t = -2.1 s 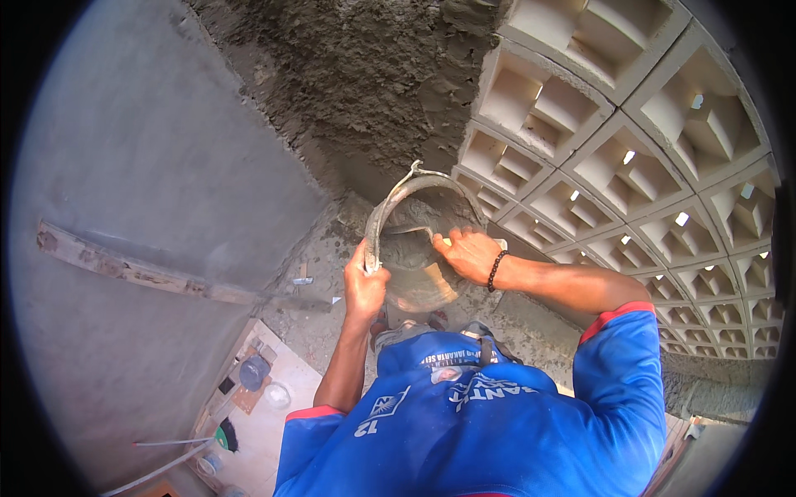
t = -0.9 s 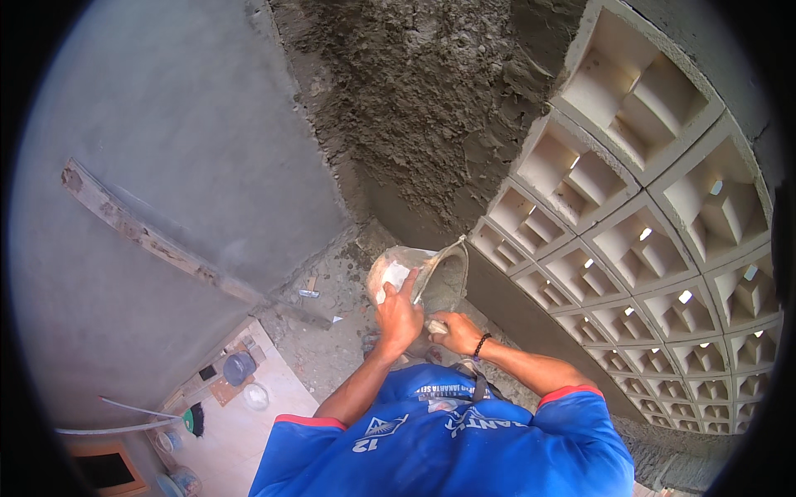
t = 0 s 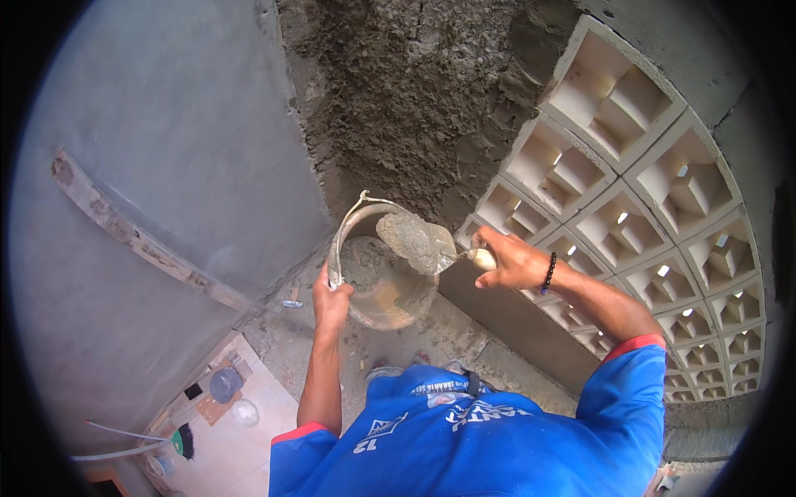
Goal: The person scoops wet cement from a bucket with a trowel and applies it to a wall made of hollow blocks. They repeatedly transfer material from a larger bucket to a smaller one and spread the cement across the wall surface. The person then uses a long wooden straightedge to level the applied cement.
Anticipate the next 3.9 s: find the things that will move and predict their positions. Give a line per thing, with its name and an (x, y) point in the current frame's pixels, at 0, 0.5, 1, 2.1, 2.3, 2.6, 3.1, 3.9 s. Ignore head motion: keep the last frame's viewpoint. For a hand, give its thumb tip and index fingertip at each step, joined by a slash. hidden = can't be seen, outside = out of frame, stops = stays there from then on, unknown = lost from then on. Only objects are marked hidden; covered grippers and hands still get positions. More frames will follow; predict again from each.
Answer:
cement-stained bucket with wire handle: (383, 267) (328, 309) (330, 325) (367, 281) (366, 272) (376, 275) stops
wooden-handled trowel: (442, 250) (493, 147) (494, 200) (368, 255) (398, 296) (399, 275) (400, 291) (413, 319)
left hand: (347, 289)/(337, 255) (307, 327)/(296, 305) (300, 330)/(290, 315) (320, 278)/(315, 255) (324, 275)/(317, 255) (336, 284)/(328, 268) (335, 290)/(326, 274) (397, 295)/(392, 270)
right hand: (478, 279)/(479, 253) (554, 139)/(538, 124) (533, 218)/(541, 215) (408, 286)/(393, 269) (432, 305)/(418, 292) (429, 300)/(420, 284) (425, 309)/(419, 296) (419, 329)/(411, 316)

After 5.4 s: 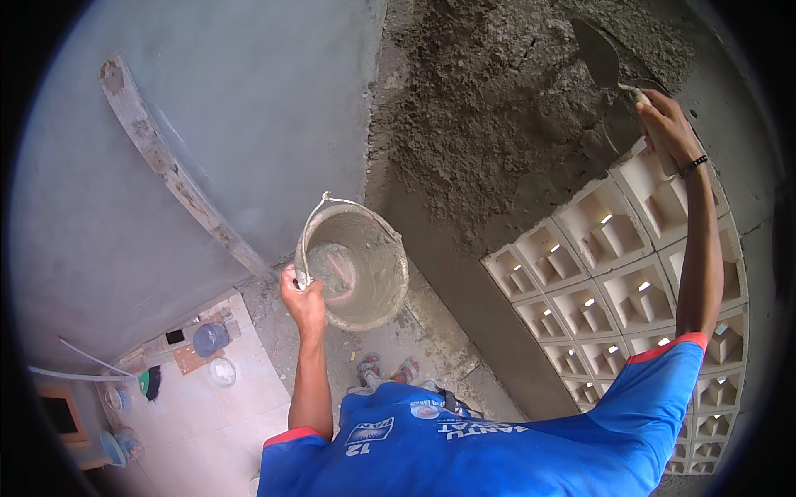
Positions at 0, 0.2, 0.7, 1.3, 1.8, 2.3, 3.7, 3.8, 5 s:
cement-stained bucket with wire handle: (352, 265) (364, 268) (411, 265) (402, 261) (422, 271) (411, 281) (398, 275) (400, 274) (370, 258)
wooden-handled trowel: (619, 82) (570, 148) (429, 283) (426, 238) (417, 279) (420, 304) (452, 248) (450, 249) (429, 298)
left hand: (315, 283)/(303, 265) (327, 282)/(314, 262) (369, 291)/(364, 268) (353, 271)/(353, 250) (370, 276)/(375, 251) (375, 286)/(373, 268) (371, 293)/(368, 276) (372, 292)/(369, 276) (326, 277)/(313, 253)
right hand: (631, 110)/(628, 108) (589, 175)/(587, 166) (426, 303)/(422, 295) (447, 285)/(442, 262) (443, 311)/(437, 292) (439, 327)/(437, 315) (461, 282)/(466, 272) (458, 284)/(464, 275) (466, 319)/(454, 311)

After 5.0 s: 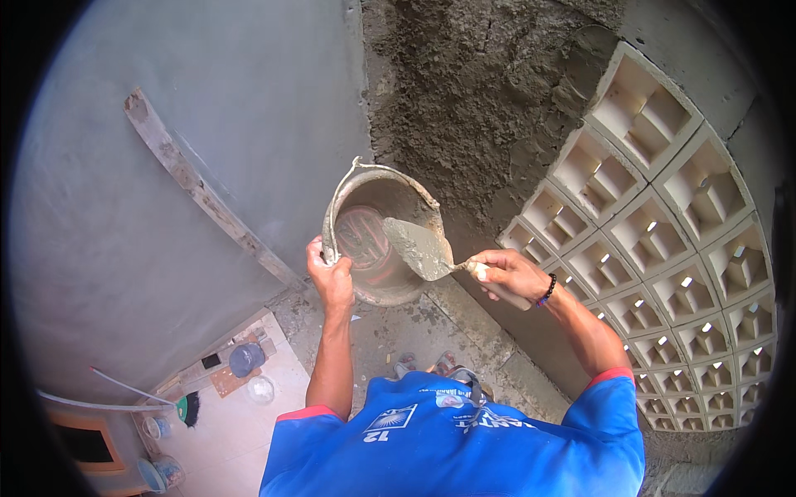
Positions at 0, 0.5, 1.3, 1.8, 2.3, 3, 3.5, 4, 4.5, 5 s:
cement-stained bucket with wire handle: (384, 236) (369, 273) (378, 291) (375, 309) (435, 334) (496, 443) (497, 467) (490, 471) (477, 473) (470, 475)
wooden-handled trowel: (442, 261) (380, 195) (538, 167) (478, 465) (435, 484) outside outside outside outside outside
left hand: (347, 259)/(333, 238) (337, 289)/(326, 277) (348, 311)/(338, 306) (355, 322)/(349, 318) (412, 334)/(408, 327) (474, 437)/(473, 431) (483, 462)/(481, 455) (492, 464)/(494, 452) (477, 470)/(476, 461) (469, 471)/(466, 464)
right hand: (478, 274)/(467, 271) (473, 228)/(461, 164) (553, 185)/(552, 187) (475, 472)/(473, 478) (428, 493)/(421, 496) outside outside outside outside outside

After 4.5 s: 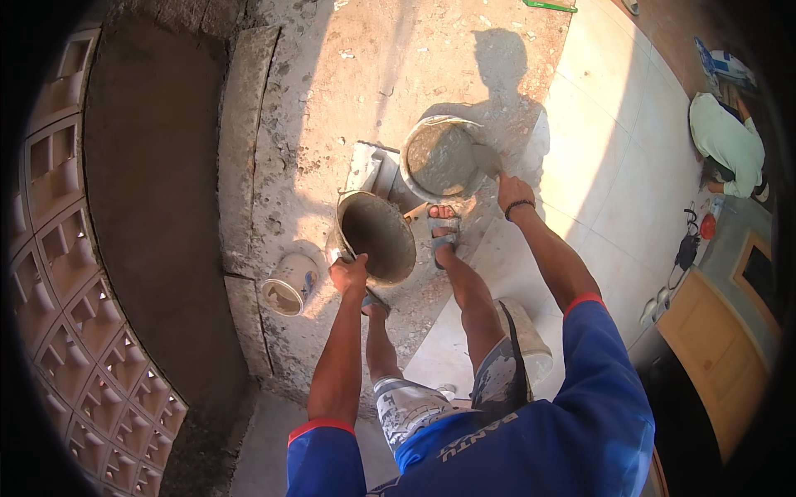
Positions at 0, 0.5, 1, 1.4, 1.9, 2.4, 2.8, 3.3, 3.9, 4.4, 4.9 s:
cement-stained bucket with wire handle: (376, 237) (392, 222) (398, 226) (394, 222) (394, 222) (391, 223) (390, 242) (391, 238) (394, 238) (389, 232) (391, 229)
wooden-handled trowel: (491, 168) (459, 185) (465, 191) (457, 190) (460, 198) (441, 217) (429, 224) (464, 156) (455, 170) (469, 180) (445, 187)
left hand: (364, 256)/(352, 263) (381, 244)/(374, 248) (380, 241)/(370, 239) (382, 243)/(369, 236) (380, 245)/(370, 235) (380, 246)/(371, 239) (371, 267)/(359, 254) (374, 271)/(362, 257) (375, 271)/(359, 256) (371, 261)/(359, 245) (375, 259)/(363, 243)
right hand: (505, 187)/(504, 181) (465, 198)/(468, 187) (467, 204)/(471, 190) (457, 202)/(463, 188) (460, 209)/(467, 194) (462, 249)/(462, 226) (458, 251)/(446, 232) (475, 167)/(474, 161) (471, 187)/(466, 178) (475, 193)/(477, 179) (444, 197)/(448, 186)

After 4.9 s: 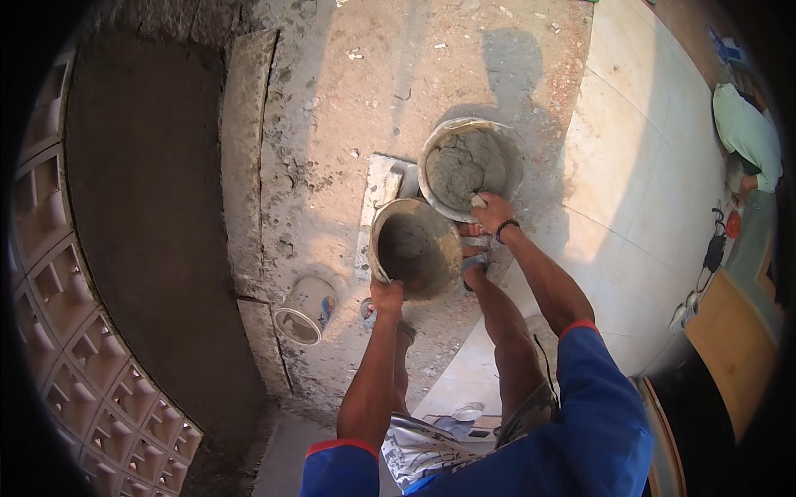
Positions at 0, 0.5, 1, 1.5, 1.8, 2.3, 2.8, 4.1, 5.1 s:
cement-stained bucket with wire handle: (415, 248) (410, 260) (406, 255) (390, 284) (343, 338) (326, 397) (302, 375) (298, 331) (300, 331)
wooden-handled trowel: (476, 199) (486, 208) (507, 210) (414, 301) (370, 366) (333, 409) (298, 364) (285, 322) (283, 322)
small white water pail with blue label: (305, 311) (305, 311) (305, 311) (305, 311) (305, 311) (305, 311) (305, 311) (285, 360) (290, 368)
left hand: (399, 283)/(385, 264) (393, 298)/(373, 278) (392, 301)/(380, 288) (387, 338)/(373, 319) (364, 378)/(351, 365) (349, 416)/(339, 405) (322, 391)/(321, 384) (318, 334)/(317, 337) (318, 333)/(318, 333)
right hand: (476, 211)/(479, 198) (488, 224)/(490, 206) (517, 246)/(519, 222) (472, 323)/(446, 302) (425, 386)/(391, 370) (345, 417)/(346, 410) (309, 322)/(309, 315) (268, 339)/(252, 332) (265, 350)/(254, 339)

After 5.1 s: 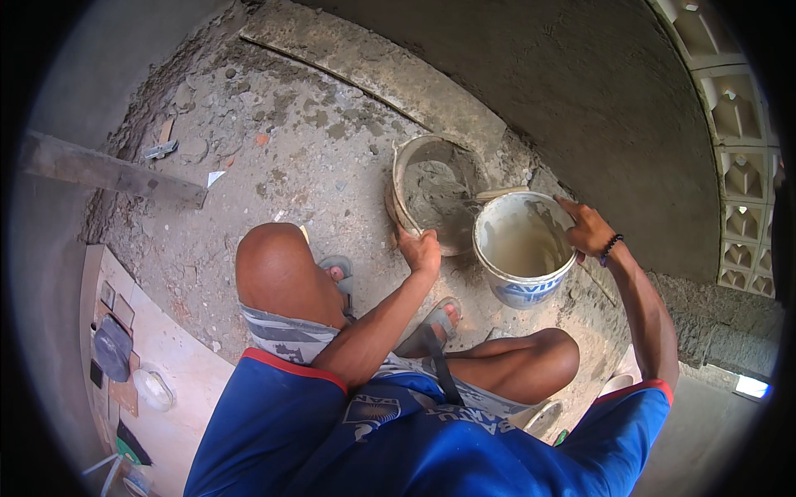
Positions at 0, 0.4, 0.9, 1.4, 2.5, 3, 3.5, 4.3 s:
cement-stained bucket with wire handle: (435, 195) (436, 192) (431, 191) (441, 185) (451, 171) (445, 180) stops
wooden-handled trowel: (483, 198) (478, 191) (474, 188) (461, 204) (470, 199) (448, 198) (475, 165) (453, 189)
small white water pail with blue label: (524, 247) (531, 253) (521, 264) (528, 269) stops
left hand: (429, 232)/(404, 211) (424, 227)/(403, 210) (420, 226)/(400, 211) (413, 206)/(387, 185) (430, 179)/(410, 150) (422, 193)/(404, 163) (412, 208)/(400, 176) (412, 200)/(401, 169)
right hand: (571, 236)/(557, 199) (579, 262)/(571, 220) (546, 280)/(554, 254) (477, 212)/(478, 208) (470, 202)/(472, 204) (464, 212)/(461, 204) (481, 182)/(481, 184) (470, 204)/(472, 208)

